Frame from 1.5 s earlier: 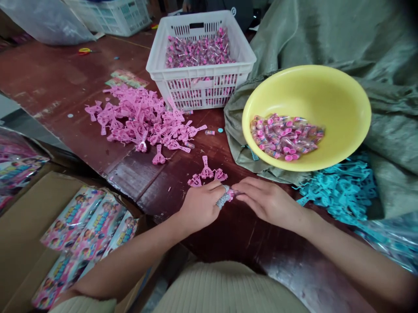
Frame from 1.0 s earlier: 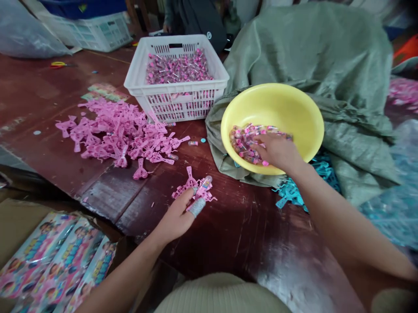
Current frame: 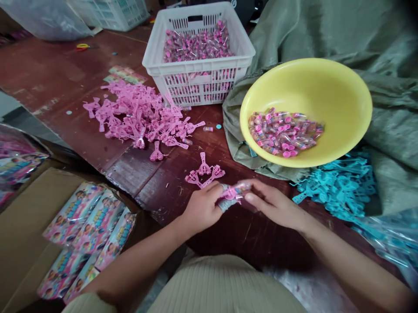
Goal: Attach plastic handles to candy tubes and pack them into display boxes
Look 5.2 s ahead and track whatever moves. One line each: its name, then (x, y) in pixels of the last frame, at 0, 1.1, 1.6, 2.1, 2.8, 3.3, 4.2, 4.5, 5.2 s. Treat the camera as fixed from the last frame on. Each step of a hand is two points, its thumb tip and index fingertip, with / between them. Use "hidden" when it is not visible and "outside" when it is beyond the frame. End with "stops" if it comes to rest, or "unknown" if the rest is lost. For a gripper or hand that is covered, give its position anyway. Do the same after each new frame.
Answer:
pink plastic handle: (229, 193) (233, 206) stops
pink plastic handle: (216, 174) (230, 178) (233, 186) (223, 183) (226, 184) (229, 195) (221, 192) stops
pink plastic handle: (204, 166) (204, 166) (204, 166) (204, 166) (204, 166) (204, 166) (210, 162) (204, 159) (226, 174)
clear candy tube with pink cap: (242, 186) (241, 196) stops
clear candy tube with pink cap: (240, 197) (244, 209) stops
clear candy tube with pink cap: hidden (253, 175) (245, 182) (232, 175) (231, 169) (239, 185) (226, 179) (226, 179) hidden
clear candy tube with pink cap: hidden hidden hidden hidden (244, 183) (241, 197) (234, 189) stops
clear candy tube with pink cap: hidden hidden hidden hidden hidden hidden hidden (265, 144) (235, 174)
left hand: (225, 200)/(224, 202) (219, 189)/(228, 180) (227, 189)/(236, 190) (214, 187)/(222, 187) (237, 189)/(236, 187) (227, 199)/(228, 199) (202, 165)/(215, 155) (204, 161)/(207, 158) (232, 185)/(231, 169)
right hand: (245, 200)/(242, 195) (260, 178)/(253, 167) (250, 186)/(243, 178) (254, 155)/(253, 160) (250, 190)/(244, 181) (239, 200)/(234, 198) (271, 136)/(270, 138) (263, 143)/(264, 144) (238, 177)/(233, 170)

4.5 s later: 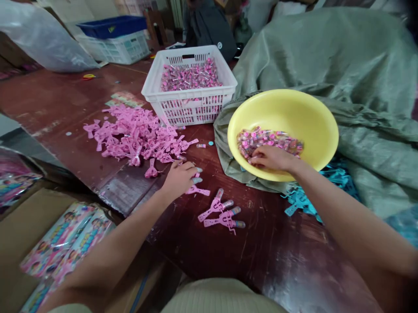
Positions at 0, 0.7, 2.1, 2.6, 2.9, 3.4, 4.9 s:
pink plastic handle: (195, 176) (215, 191) (226, 218) (223, 212) (215, 205) stops
pink plastic handle: (194, 190) (194, 190) (194, 190) (194, 190) (194, 190) (194, 190) (210, 186)
clear candy tube with pink cap: (253, 159) (225, 188) (235, 214) (231, 210) (222, 194) (223, 193) hidden
clear candy tube with pink cap: hidden hidden hidden hidden (263, 159) (233, 207) hidden
left hand: (197, 177)/(200, 174) (223, 199)/(223, 184) (217, 221)/(229, 218) (215, 217)/(225, 215) (215, 212)/(220, 208) (226, 213)/(227, 205) (212, 199)/(219, 184)
right hand: (251, 159)/(253, 159) (228, 191)/(224, 185) (235, 217)/(233, 219) (233, 212)/(233, 212) (260, 162)/(260, 160) (239, 213)/(226, 207) (257, 158)/(258, 158)

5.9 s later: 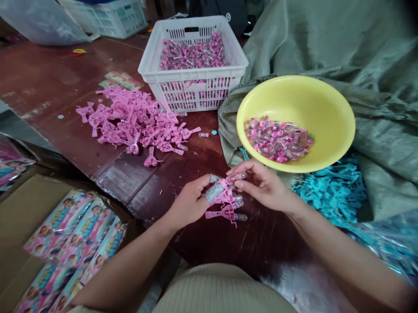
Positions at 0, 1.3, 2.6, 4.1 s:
pink plastic handle: (225, 185) (224, 188) (221, 195) (210, 182)
clear candy tube with pink cap: (236, 177) (234, 185) (233, 182) (218, 174)
left hand: (221, 191)/(227, 188) (210, 194)/(220, 194) (225, 200)/(226, 197) (204, 182)/(208, 180)
right hand: (240, 185)/(235, 173) (233, 187)/(233, 179) (239, 198)/(238, 197) (235, 193)/(232, 184)

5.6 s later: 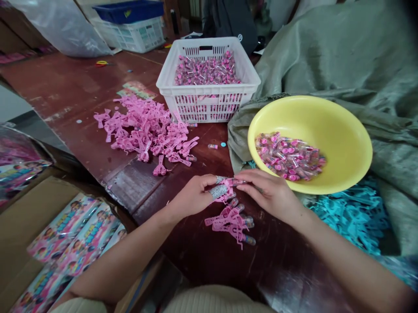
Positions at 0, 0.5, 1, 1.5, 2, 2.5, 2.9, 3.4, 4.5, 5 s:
pink plastic handle: (226, 185) (227, 191) (214, 185) (219, 190) (225, 203) (224, 197) (215, 200) stops
pink plastic handle: (159, 168) (159, 168) (159, 168) (159, 168) (159, 168) (159, 168) (159, 168) (170, 177) (198, 205) (186, 192)
clear candy tube with pink cap: (238, 182) (236, 189) (222, 175) (226, 179) (238, 196) (236, 190) (228, 189) hidden hidden hidden
clear candy tube with pink cap: hidden hidden (261, 145) (240, 192) (241, 211) (240, 205) (232, 196) hidden hidden hidden
clear candy tube with pink cap: (212, 146) (212, 146) (212, 146) (212, 146) (212, 146) (212, 146) (213, 147) (208, 169) (208, 201) (195, 189)
left hand: (225, 192)/(232, 190) (211, 198)/(228, 188) (220, 193)/(220, 188) (231, 200)/(228, 193) (225, 212)/(229, 209) (229, 209)/(228, 205) (206, 186)/(204, 177) (174, 172)/(171, 174) (191, 210)/(202, 210) (176, 201)/(189, 192)
right hand: (242, 188)/(233, 180) (236, 193)/(230, 191) (263, 147)/(259, 146) (246, 197)/(239, 185) (242, 212)/(239, 214) (244, 206)/(248, 213) (218, 152)/(214, 146) (207, 171)/(207, 166) (204, 204)/(204, 200) (192, 180)/(203, 196)

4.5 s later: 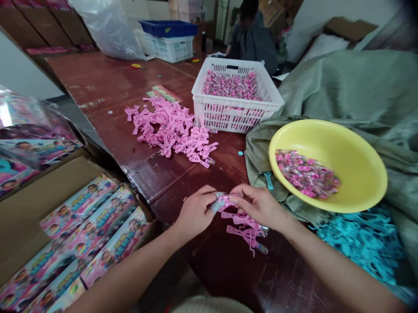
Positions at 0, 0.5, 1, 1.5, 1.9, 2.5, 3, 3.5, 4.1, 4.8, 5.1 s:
pink plastic handle: (222, 202) (209, 187) (201, 188) (224, 192) (229, 191) (241, 194) (225, 187) stops
pink plastic handle: hidden hidden hidden hidden hidden hidden (200, 153) (191, 171) (240, 194) (245, 205) (244, 208)
clear candy tube with pink cap: (231, 199) (217, 186) (206, 179) (221, 188) (232, 180) (248, 190) (226, 178) (226, 178) hidden hidden hidden
clear candy tube with pink cap: (211, 161) (211, 161) (216, 160) (234, 189) (251, 191) (250, 202) (235, 185) (235, 185) hidden hidden hidden
clear candy tube with pink cap: hidden hidden hidden hidden hidden hidden hidden (301, 160) (258, 189) (264, 204) (264, 209)
left hand: (217, 204)/(226, 206) (201, 195)/(213, 189) (200, 188)/(201, 194) (225, 196)/(226, 202) (237, 200)/(236, 191) (240, 200)/(244, 193) (206, 162)/(203, 155) (187, 173)/(190, 164) (236, 196)/(245, 198) (236, 205)/(249, 211) (236, 213)/(247, 213)
right hand: (232, 199)/(230, 198) (220, 177)/(226, 195) (218, 164)/(213, 159) (237, 188)/(232, 185) (256, 193)/(248, 181) (252, 198)/(253, 210) (290, 164)/(288, 162) (296, 165)/(292, 159) (267, 195)/(255, 185) (275, 212)/(264, 197) (273, 218)/(263, 203)

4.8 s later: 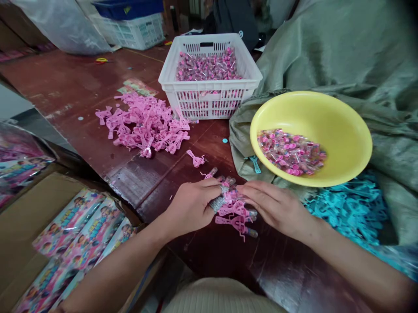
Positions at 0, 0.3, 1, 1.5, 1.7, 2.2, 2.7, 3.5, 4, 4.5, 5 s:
pink plastic handle: (229, 196) (228, 198) (217, 188) (219, 192) (225, 194) (227, 194) (225, 192) (224, 188) hidden hidden hidden
pink plastic handle: (197, 160) (197, 160) (197, 160) (197, 160) (197, 160) (197, 160) (197, 160) (196, 156) (221, 187) (226, 192) (220, 191)
clear candy tube with pink cap: (240, 196) (239, 201) (228, 180) (225, 183) (232, 183) (234, 182) (235, 185) hidden hidden hidden hidden
clear candy tube with pink cap: hidden hidden hidden hidden (258, 176) (251, 196) (242, 199) hidden hidden hidden hidden
clear candy tube with pink cap: hidden hidden hidden hidden hidden hidden hidden (283, 148) (235, 184) (240, 188) (232, 185)
left hand: (212, 201)/(226, 205) (213, 209)/(224, 207) (214, 200)/(218, 205) (232, 204)/(222, 207) (237, 204)/(228, 207) (242, 206)/(238, 205) (225, 205)/(223, 206) (192, 165)/(193, 155) (221, 190)/(226, 186) (226, 197)/(228, 201) (214, 195)/(219, 197)
right hand: (252, 202)/(237, 189) (249, 208)/(237, 195) (269, 164)/(262, 157) (277, 163)/(271, 156) (268, 183)/(255, 169) (250, 204)/(245, 191) (241, 209)/(239, 197) (279, 149)/(282, 146) (245, 191)/(237, 180) (248, 196)/(241, 184) (258, 175)/(254, 172)

